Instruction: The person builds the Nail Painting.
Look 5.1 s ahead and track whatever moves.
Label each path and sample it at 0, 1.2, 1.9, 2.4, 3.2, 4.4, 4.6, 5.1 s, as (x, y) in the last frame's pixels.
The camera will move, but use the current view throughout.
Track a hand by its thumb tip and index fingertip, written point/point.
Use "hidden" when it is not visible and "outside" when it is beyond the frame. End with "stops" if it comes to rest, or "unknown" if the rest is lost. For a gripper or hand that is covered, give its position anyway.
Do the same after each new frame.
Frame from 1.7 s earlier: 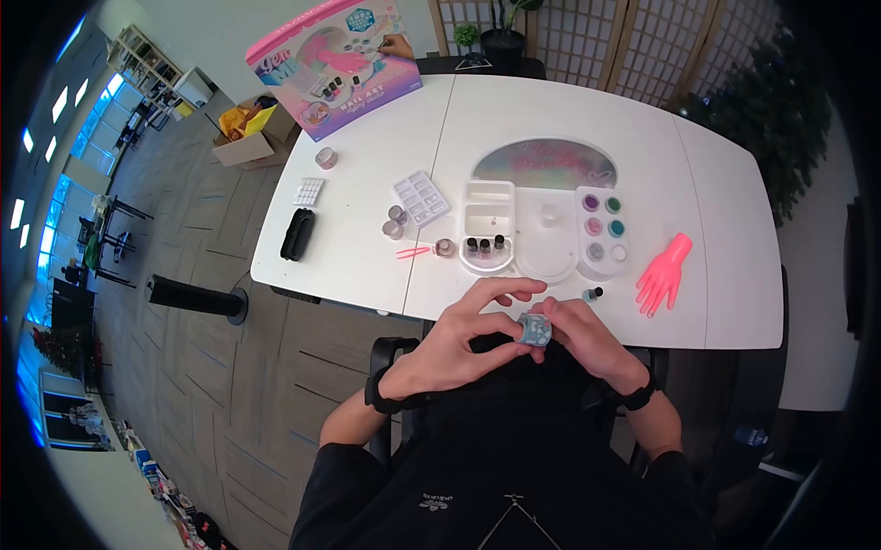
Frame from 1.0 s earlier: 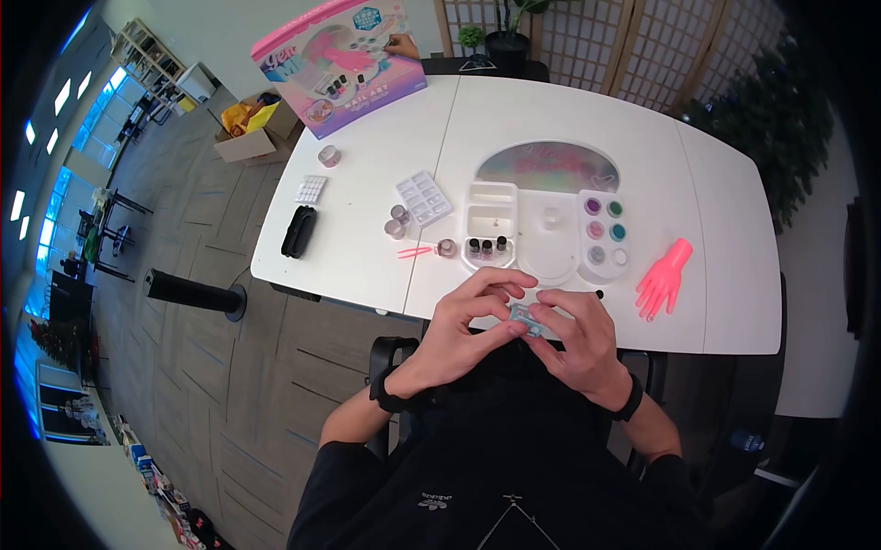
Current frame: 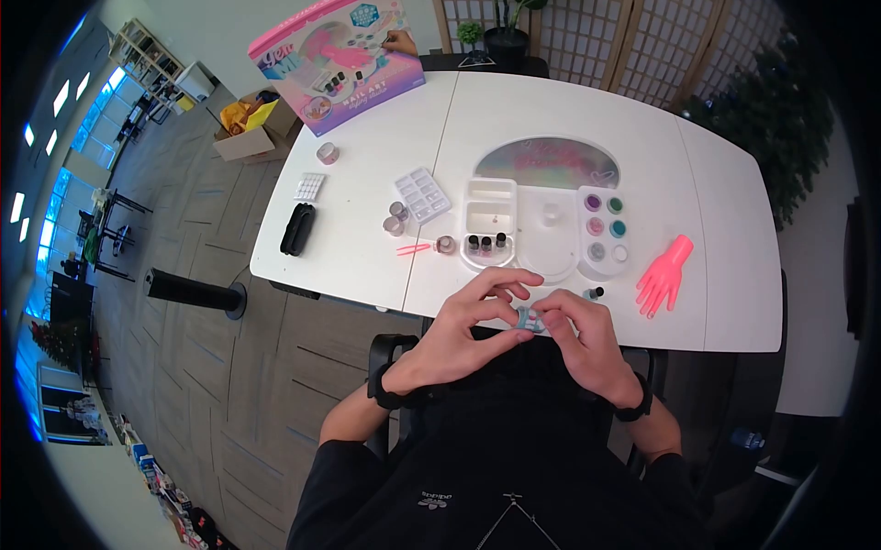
blue nail foil roll: (529, 319) (524, 308) (520, 301) (523, 303) (506, 265) (478, 223) stops
left hand: (522, 341)/(520, 336) (519, 322)/(527, 322) (516, 312)/(516, 317) (516, 312)/(519, 315) (497, 277)/(496, 274) (457, 275)/(457, 269) (462, 279)/(461, 275) (463, 280)/(466, 277)
right hand: (534, 324)/(533, 308) (528, 322)/(531, 293) (529, 319)/(530, 293) (530, 316)/(528, 290) (517, 278)/(509, 255) (486, 219)/(493, 220) stops

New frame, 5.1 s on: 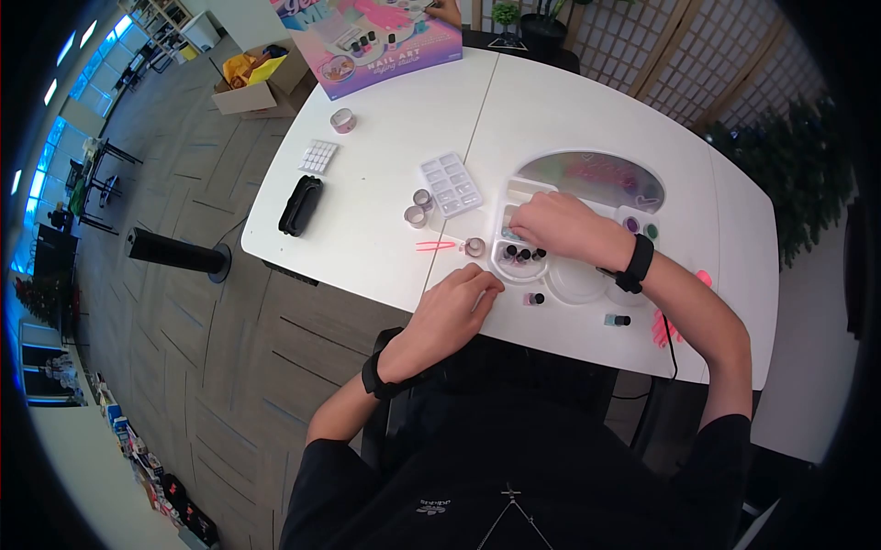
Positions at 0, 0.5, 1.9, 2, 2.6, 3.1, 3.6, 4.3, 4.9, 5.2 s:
pink nail foil roll: (475, 247) (475, 247) (475, 247) (475, 247) (476, 246) (479, 244) (526, 290) (523, 294) stops
left hand: (493, 293)/(495, 288) (494, 294)/(497, 289) (464, 277)/(475, 269) (458, 271)/(472, 260) (456, 254)/(473, 244) (468, 260)/(470, 250) (512, 294)/(522, 293) (523, 309)/(529, 304) stops
right hand: (521, 228)/(532, 233) (518, 227)/(523, 226) (527, 228)/(528, 227) (528, 225)/(528, 224) (560, 235)/(560, 229) (575, 269)/(568, 251) (549, 321)/(535, 306) (550, 318)/(542, 297) (545, 315)/(534, 291) (548, 316)/(537, 290)

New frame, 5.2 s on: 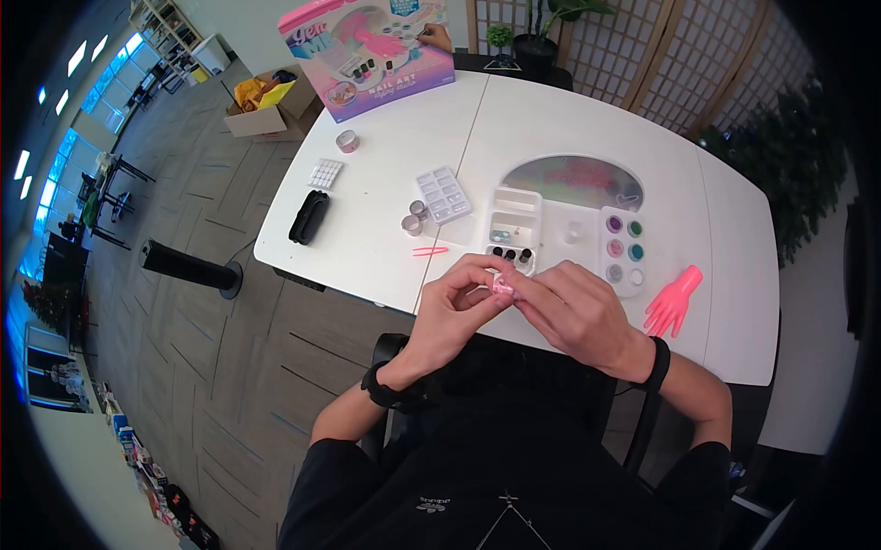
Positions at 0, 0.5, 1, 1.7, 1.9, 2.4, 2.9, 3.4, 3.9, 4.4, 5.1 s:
pink nail foil roll: (502, 286) (506, 281) (515, 288) (522, 293) (524, 289) (525, 299) (526, 311) (518, 288) (520, 286) (533, 287) (530, 292)
left hand: (504, 298)/(505, 292) (498, 293)/(506, 281) (507, 308)/(511, 294) (509, 307)/(511, 293) (507, 310)/(516, 290) (511, 317)/(517, 301) (515, 327)/(520, 309) (513, 304)/(516, 292) (515, 295)/(522, 293) (522, 302)/(524, 298) (525, 303)/(527, 298)
right hand: (524, 300)/(509, 271) (528, 296)/(516, 268) (528, 302)/(522, 276) (529, 308)/(521, 286) (529, 304)/(523, 282) (533, 309)/(526, 292) (533, 294)/(528, 326) (533, 307)/(529, 266) (527, 304)/(530, 282) (532, 298)/(539, 272) (536, 307)/(532, 284)

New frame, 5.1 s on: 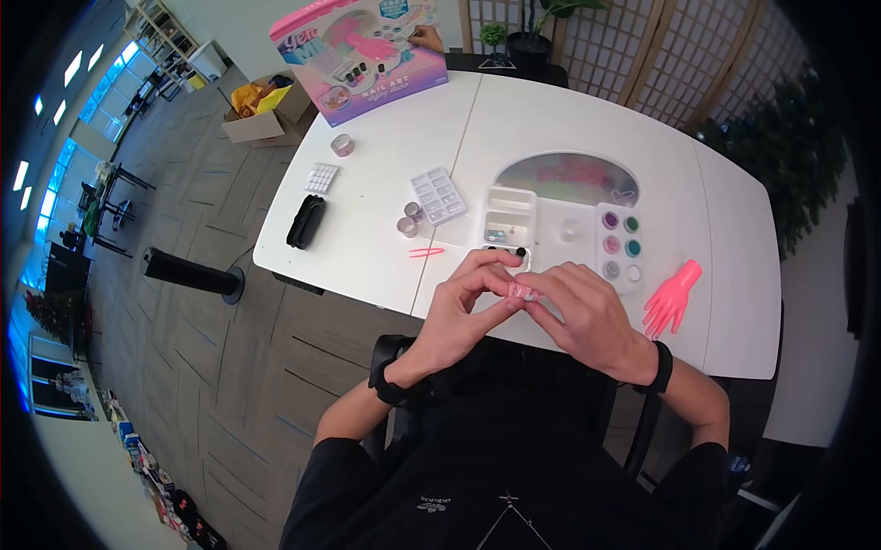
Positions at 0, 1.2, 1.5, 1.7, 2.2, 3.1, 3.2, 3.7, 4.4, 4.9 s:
pink nail foil roll: (523, 291) (526, 295) (521, 278) (514, 263) (506, 214) (498, 226) stops
left hand: (518, 303)/(520, 297) (511, 307)/(513, 297) (506, 288)/(510, 280) (503, 268)/(507, 259) (498, 212)/(494, 212) (492, 229)/(493, 222) (494, 230)/(494, 222) (497, 230)/(494, 223) (492, 229)/(494, 224) (453, 216)/(463, 206)
right hand: (529, 306)/(524, 283) (522, 306)/(516, 298) (524, 293)/(524, 266) (521, 282)/(523, 259) (508, 218)/(516, 220) (503, 228)/(512, 230) (505, 231)/(514, 232) (506, 229)/(517, 228) (512, 229)/(520, 233) (530, 221)/(532, 226)

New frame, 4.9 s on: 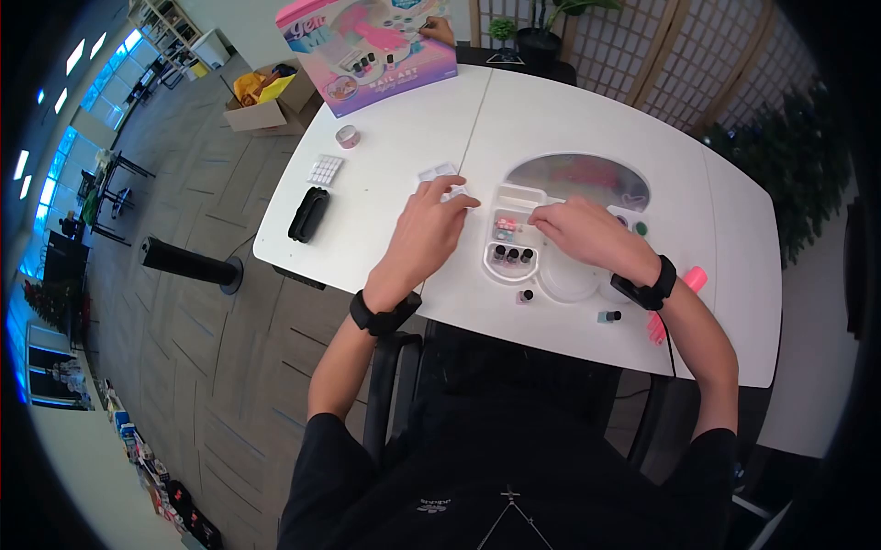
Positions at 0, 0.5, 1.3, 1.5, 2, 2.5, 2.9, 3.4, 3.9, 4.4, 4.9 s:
white patterned nail foil roll: (413, 223) (414, 223) (430, 224) (466, 243) (515, 286) (526, 303) (525, 316) (520, 289) (520, 292) (526, 294) (530, 298)
left hand: (462, 214)/(473, 204) (393, 238)/(405, 220) (422, 240)/(423, 231) (457, 262)/(461, 254) (506, 289)/(505, 307) (516, 330)/(512, 328) (514, 334)/(513, 328) (506, 294)/(508, 303) (507, 270)/(503, 300) (512, 299)/(519, 313) (522, 315)/(512, 327)
right hand: (542, 222)/(542, 227) (567, 244)/(558, 244) (569, 279)/(557, 268) (549, 301)/(537, 276) (533, 319)/(515, 306) (530, 318)/(538, 294) (531, 321)/(534, 311) (537, 302)/(534, 267) (537, 302)/(531, 274) (532, 310)/(542, 288) (530, 328)/(539, 305)

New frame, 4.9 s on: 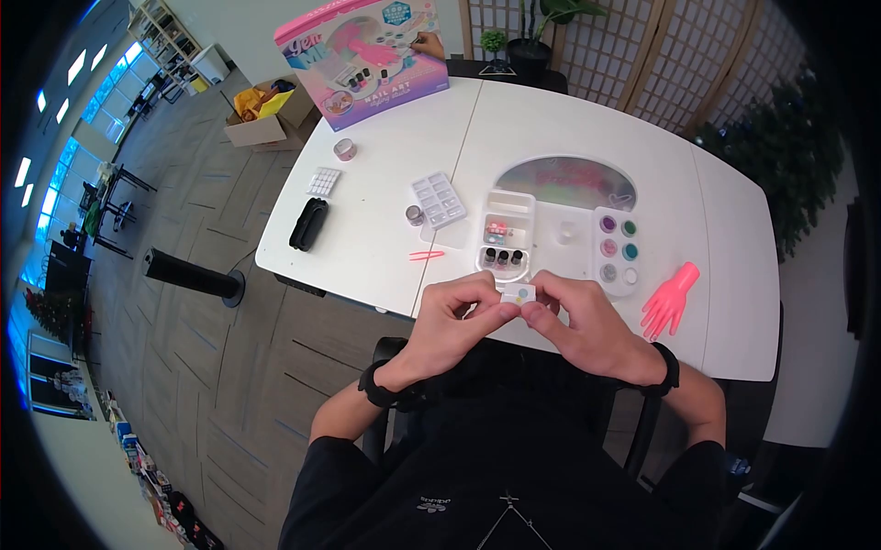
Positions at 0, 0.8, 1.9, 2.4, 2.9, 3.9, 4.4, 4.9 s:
white patterned nail foil roll: (518, 294) (518, 296) (516, 291) (524, 288) (520, 244) (513, 236) stops
left hand: (509, 309)/(500, 321) (513, 314)/(513, 311) (504, 292)/(512, 299) (508, 297)/(526, 294) (510, 250)/(517, 250) (472, 247)/(475, 243) (467, 274)/(470, 268) (464, 280)/(468, 273)
right hand: (516, 321)/(525, 299) (521, 309)/(527, 288) (542, 308)/(531, 293) (547, 311)/(533, 298) (544, 263)/(537, 246) (518, 239)/(524, 231) stops

